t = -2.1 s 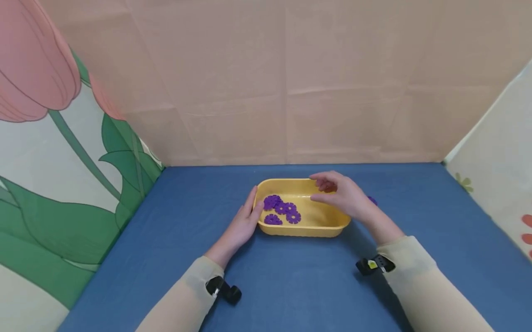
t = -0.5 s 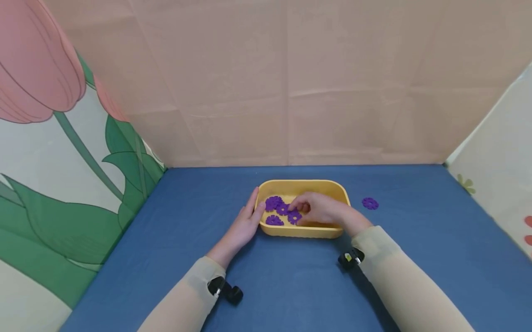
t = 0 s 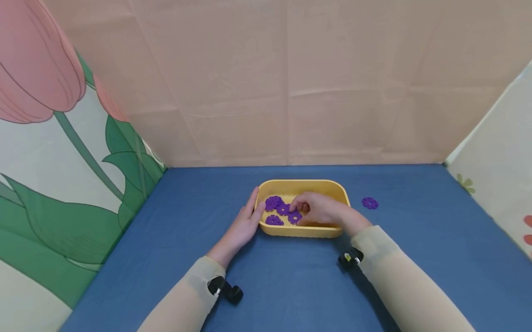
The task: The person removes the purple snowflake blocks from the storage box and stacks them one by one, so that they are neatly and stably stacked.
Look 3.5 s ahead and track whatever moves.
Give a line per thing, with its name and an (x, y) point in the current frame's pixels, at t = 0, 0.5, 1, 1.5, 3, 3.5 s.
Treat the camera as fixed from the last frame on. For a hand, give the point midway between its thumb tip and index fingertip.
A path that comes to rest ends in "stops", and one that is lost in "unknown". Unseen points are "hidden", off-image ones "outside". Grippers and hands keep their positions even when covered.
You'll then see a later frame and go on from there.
purple snowflake block: (295, 218) (297, 216) (297, 215) (296, 217) (297, 207) (310, 190)
right hand: (303, 218) (305, 217) (304, 218) (304, 218) (303, 209) (318, 191)

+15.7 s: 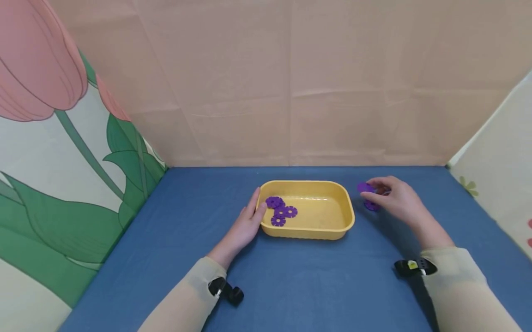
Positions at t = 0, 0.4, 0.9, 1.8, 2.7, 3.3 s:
purple snowflake block: (366, 188) (372, 196) (372, 202) stops
right hand: (375, 190) (381, 198) (381, 203) (383, 204) (359, 186) (309, 197)

